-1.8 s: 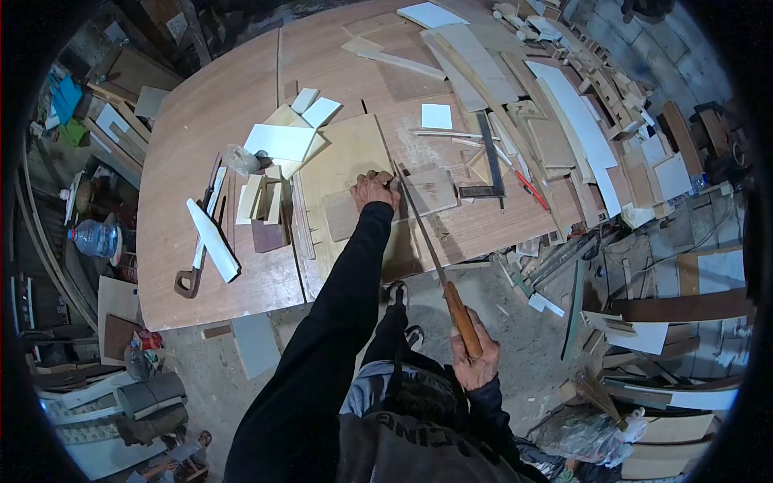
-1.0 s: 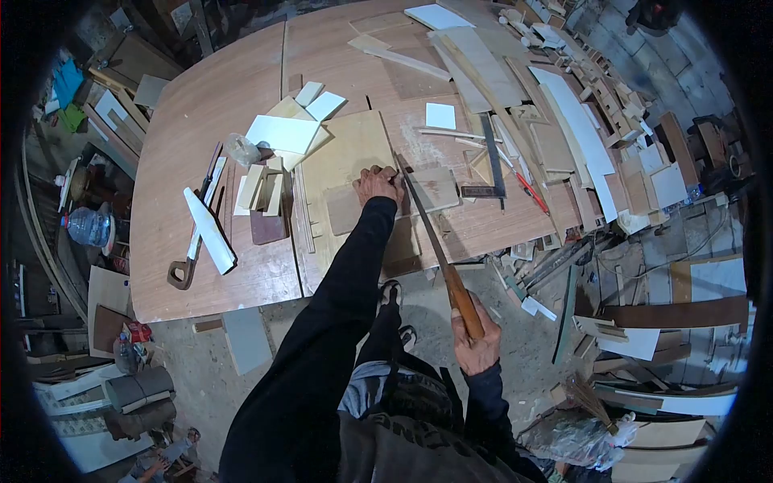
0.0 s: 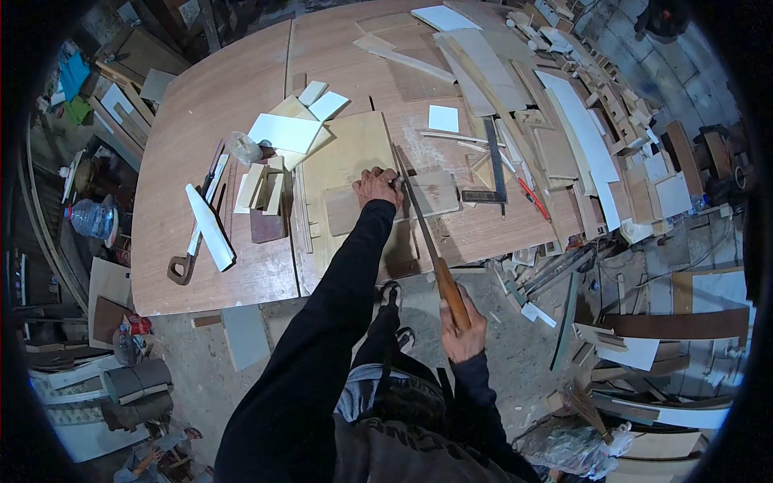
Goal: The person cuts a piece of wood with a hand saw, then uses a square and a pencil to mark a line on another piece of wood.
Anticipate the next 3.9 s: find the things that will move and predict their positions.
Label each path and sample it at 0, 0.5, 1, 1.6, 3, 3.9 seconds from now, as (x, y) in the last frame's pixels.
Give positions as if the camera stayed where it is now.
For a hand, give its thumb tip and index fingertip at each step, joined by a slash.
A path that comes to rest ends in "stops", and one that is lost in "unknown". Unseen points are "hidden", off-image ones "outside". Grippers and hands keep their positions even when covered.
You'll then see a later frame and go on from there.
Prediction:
hand saw with wooden handle: (430, 239) (433, 250) (428, 244) (437, 245) (437, 262) (429, 254)
left hand: (397, 191)/(394, 183) (398, 186)/(393, 183) (397, 203)/(388, 181) (405, 220)/(391, 185) (402, 204)/(397, 181) (401, 203)/(395, 180)
right hand: (444, 307)/(453, 288) (449, 317)/(457, 296) (441, 315)/(452, 290) (450, 314)/(461, 292) (450, 331)/(463, 308) (440, 324)/(451, 300)

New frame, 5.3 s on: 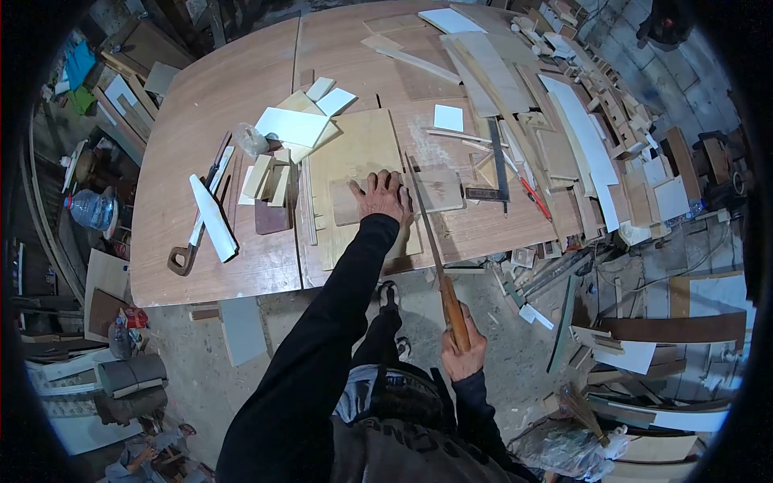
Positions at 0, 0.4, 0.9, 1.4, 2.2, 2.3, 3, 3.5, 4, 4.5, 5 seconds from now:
hand saw with wooden handle: (436, 255) (432, 226) (430, 235) (430, 230) (428, 226) (429, 221) (433, 244) (430, 229) (429, 224) (432, 230) (431, 230)
right hand: (449, 331)/(459, 300) (442, 296)/(452, 267) (441, 307)/(453, 276) (444, 305)/(451, 274) (440, 299)/(451, 266) (443, 295)/(453, 261) (446, 316)/(455, 285) (438, 303)/(450, 271) stops

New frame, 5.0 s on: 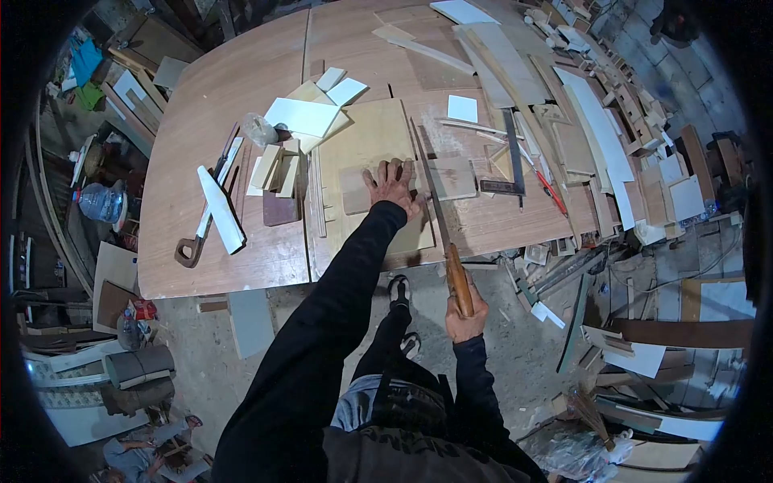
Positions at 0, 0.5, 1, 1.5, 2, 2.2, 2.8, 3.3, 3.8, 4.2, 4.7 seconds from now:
hand saw with wooden handle: (444, 223) (445, 227) (450, 248) (450, 243) (452, 249) (450, 243) (450, 252) (445, 224) (448, 243) stops
right hand: (455, 296)/(467, 266) (459, 300)/(469, 273) (462, 321)/(471, 294) (460, 321)/(469, 292) (465, 327)/(475, 295) (466, 322)/(471, 293) (463, 328)/(472, 298) (458, 299)/(466, 269) (458, 321)/(466, 292) (466, 329)/(476, 301) (461, 322)/(473, 295)

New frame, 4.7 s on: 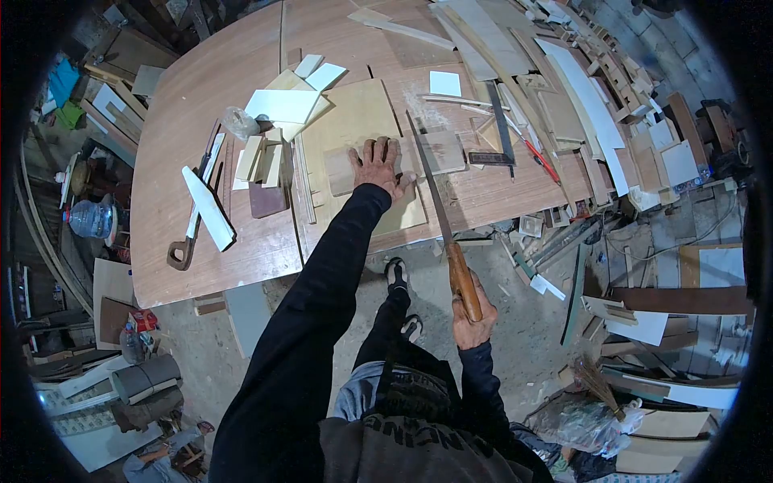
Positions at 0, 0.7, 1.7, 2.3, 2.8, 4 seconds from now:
left hand: (412, 177)/(391, 141) (396, 156)/(390, 144) (406, 160)/(394, 142) stops
right hand: (460, 297)/(470, 268) (467, 309)/(477, 282) (464, 311)/(475, 281) (465, 310)/(476, 278) (466, 314)/(473, 281) (466, 306)/(473, 272)

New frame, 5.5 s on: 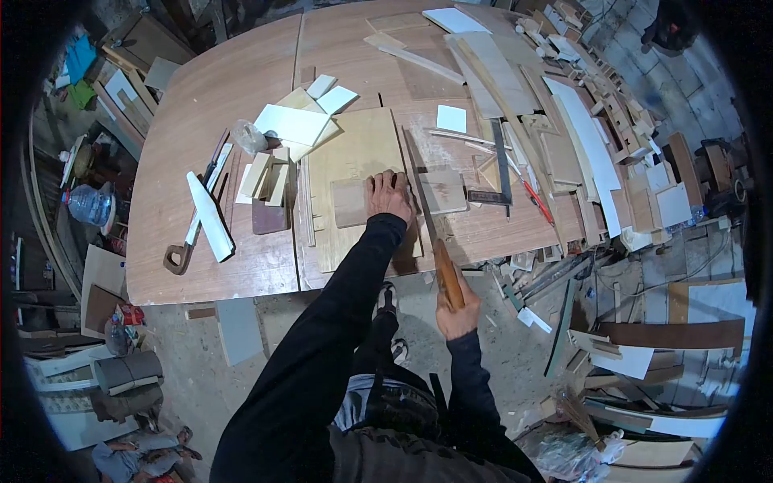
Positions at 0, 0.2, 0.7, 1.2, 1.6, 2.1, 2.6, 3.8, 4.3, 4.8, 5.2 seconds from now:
hand saw with wooden handle: (431, 221) (438, 253) (434, 224) (433, 228) (434, 231) (434, 227) (434, 236) (431, 220) (436, 245) (436, 247) (433, 231)
right hand: (445, 297)/(456, 265) (449, 332)/(458, 301) (446, 299)/(454, 271) (443, 300)/(453, 271) (448, 304)/(454, 275) (446, 300)/(455, 271) (444, 316)/(452, 287) (443, 296)/(451, 264) (449, 323)/(455, 292) (446, 322)/(454, 292) (444, 309)/(449, 283)

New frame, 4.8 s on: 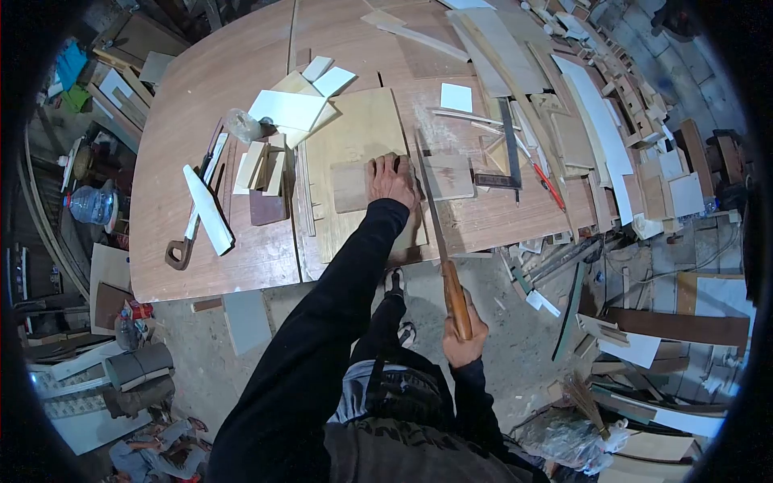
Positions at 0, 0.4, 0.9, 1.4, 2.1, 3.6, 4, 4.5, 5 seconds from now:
hand saw with wooden handle: (441, 237) (438, 218) (436, 215) (443, 240) (433, 201) (467, 251) (464, 249) (457, 251) (463, 260)
rectangular wooden plank: (402, 184) (402, 182) (403, 183) (403, 182) (402, 182) (404, 167) (399, 173) stops
left hand: (409, 183)/(403, 161) (411, 181)/(403, 157) (409, 186)/(406, 162) (410, 180)/(405, 159) (409, 180)/(403, 156) (413, 166)/(410, 152) (404, 154)/(398, 150) (409, 169)/(398, 148) (403, 198)/(399, 158)
right hand: (452, 316)/(460, 284) (450, 301)/(456, 274) (447, 298)/(459, 268) (451, 320)/(463, 289) (445, 277)/(457, 244) (470, 343)/(487, 319) (471, 338)/(486, 311) (467, 334)/(484, 306) (472, 344)/(488, 316)

